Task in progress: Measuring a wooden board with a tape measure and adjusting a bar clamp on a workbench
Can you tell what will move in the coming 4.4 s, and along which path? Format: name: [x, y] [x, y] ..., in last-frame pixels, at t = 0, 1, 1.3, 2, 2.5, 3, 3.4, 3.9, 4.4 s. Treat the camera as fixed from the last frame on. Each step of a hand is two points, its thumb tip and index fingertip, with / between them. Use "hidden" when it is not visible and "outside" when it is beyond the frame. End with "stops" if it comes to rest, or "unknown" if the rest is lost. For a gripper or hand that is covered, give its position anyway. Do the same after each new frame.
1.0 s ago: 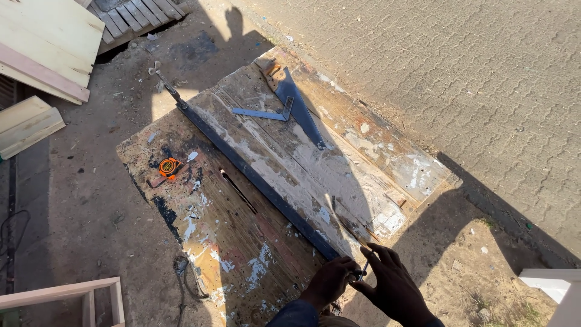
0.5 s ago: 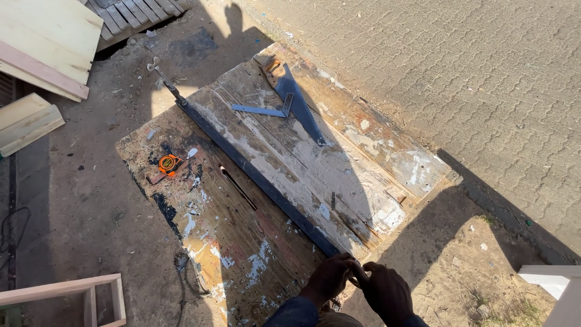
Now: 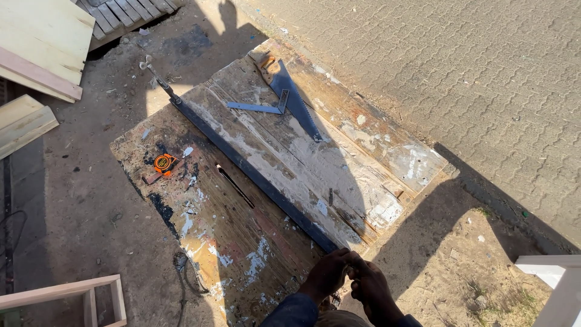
metal screw clamp: [346, 274] [348, 278] [349, 281] [334, 279] [344, 276] [356, 272] stops
left hand: [342, 268]/[356, 263] [353, 267]/[354, 264] [348, 269]/[354, 267] [349, 271]/[351, 255] [349, 274]/[357, 262] [360, 284]/[359, 261] [356, 281]/[358, 265] [365, 281]/[357, 270] [370, 282]/[357, 272]
right hand: [353, 252]/[352, 264] [358, 255]/[353, 264] [342, 294]/[338, 271] [333, 283]/[332, 273] [340, 238]/[341, 244] [358, 291]/[348, 267] [359, 289]/[353, 256] [351, 288]/[366, 266] [355, 288]/[379, 277]

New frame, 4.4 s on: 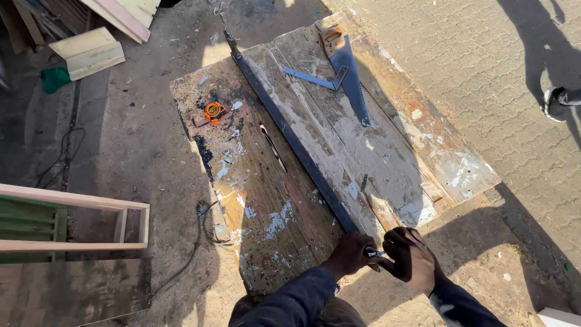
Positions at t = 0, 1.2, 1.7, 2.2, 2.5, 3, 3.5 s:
orange tape measure: [213, 110] [213, 110] [213, 110] [213, 110] [208, 104] [199, 86] [97, 40]
metal screw clamp: [372, 253] [355, 252] [339, 248] hidden hidden hidden hidden
left hand: [383, 263]/[372, 251] [109, 316]/[108, 308] unknown
right hand: [369, 261]/[396, 258] [360, 242]/[380, 260] [348, 231]/[379, 255] [187, 129]/[199, 117] [186, 103]/[194, 90] [178, 63]/[182, 63] [56, 7]/[65, 27]

